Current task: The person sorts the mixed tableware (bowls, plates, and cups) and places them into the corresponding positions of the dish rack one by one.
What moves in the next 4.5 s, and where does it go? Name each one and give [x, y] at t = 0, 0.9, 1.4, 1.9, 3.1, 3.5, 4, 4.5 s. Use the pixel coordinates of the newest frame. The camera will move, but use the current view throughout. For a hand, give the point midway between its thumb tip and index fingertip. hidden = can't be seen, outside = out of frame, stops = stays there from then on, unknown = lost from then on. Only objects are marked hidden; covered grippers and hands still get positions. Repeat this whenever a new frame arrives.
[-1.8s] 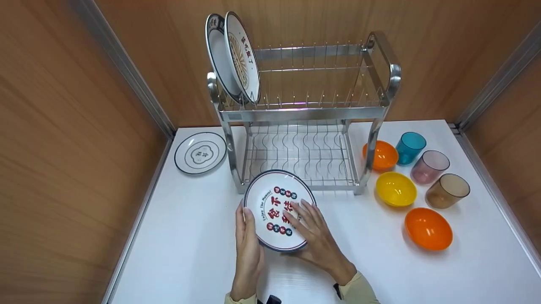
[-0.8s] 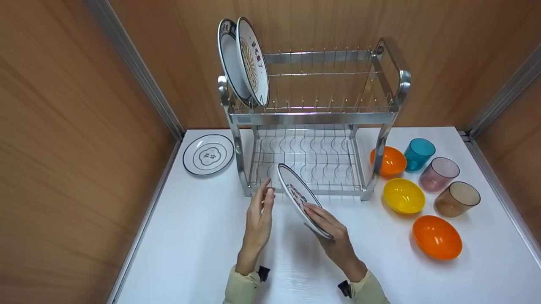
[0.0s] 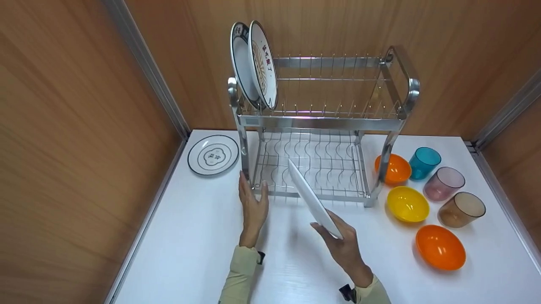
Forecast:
white plate with red characters: [314, 199] [315, 182] [316, 161] [311, 135] [294, 69] [284, 58] [280, 62] [276, 60]
right hand: [311, 219] [311, 206] [309, 188] [303, 166] [276, 101] [268, 85] stops

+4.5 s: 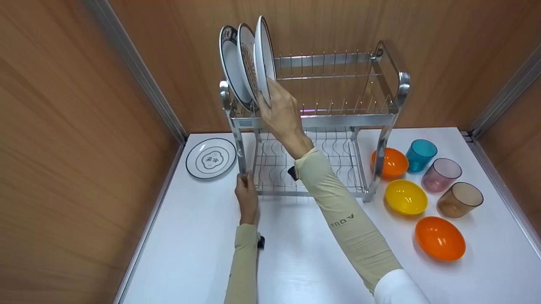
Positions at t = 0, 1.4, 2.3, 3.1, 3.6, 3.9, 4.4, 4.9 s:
left hand: [247, 176] [247, 176] [247, 176] [202, 181] stops
right hand: [257, 85] [254, 83] [254, 83] [253, 88] [258, 106] [263, 123] [265, 148] [266, 167]

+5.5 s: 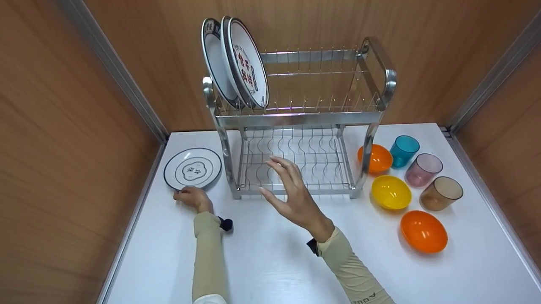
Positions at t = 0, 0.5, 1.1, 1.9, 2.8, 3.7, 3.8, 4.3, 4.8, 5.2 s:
white plate with black flower outline: [193, 170] [193, 180] [194, 193] [202, 208] [227, 215] [244, 210] [246, 209] [252, 204] [265, 198] [269, 196]
left hand: [176, 188] [170, 197] [167, 214] [172, 231] [193, 233] [205, 220] [207, 218] [221, 205] [240, 195] [248, 190]
right hand: [260, 177] [262, 189] [258, 208] [249, 208] [246, 204] [263, 201] [259, 206] [250, 230] [266, 216] [269, 216]

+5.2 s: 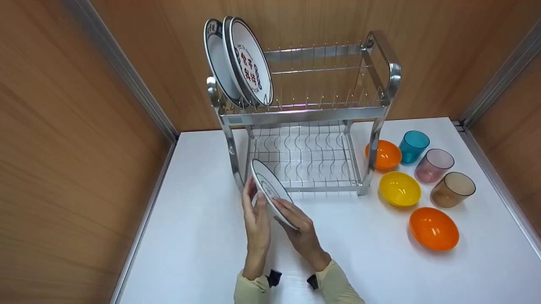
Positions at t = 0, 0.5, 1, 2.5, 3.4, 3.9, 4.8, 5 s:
white plate with black flower outline: [274, 193] [286, 189] [287, 189] [298, 167] [298, 119] [285, 96] [273, 51] [272, 50]
left hand: [252, 187] [243, 175] [236, 168] [238, 171] stops
right hand: [274, 213] [283, 207] [284, 207] [294, 192] [294, 152] [276, 134] [260, 80] [260, 76]

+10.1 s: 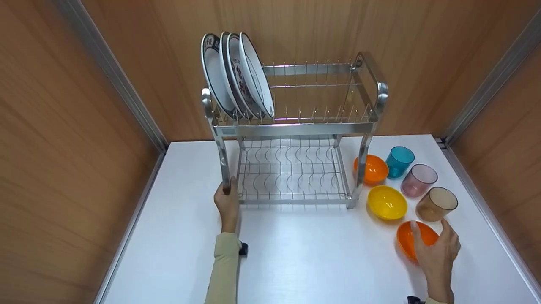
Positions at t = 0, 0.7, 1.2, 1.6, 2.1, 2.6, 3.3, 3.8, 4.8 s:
orange bowl: [418, 241] [420, 243] [421, 243] [420, 242] [414, 238] [396, 233] [366, 226] [342, 224] [328, 215]
left hand: [230, 185] [228, 184] [219, 190] [220, 195] [229, 198] [240, 197] [264, 198] [288, 198] [320, 200]
right hand: [425, 222] [433, 246] [436, 245] [436, 244] [430, 239] [410, 231] [375, 218] [350, 215] [331, 202]

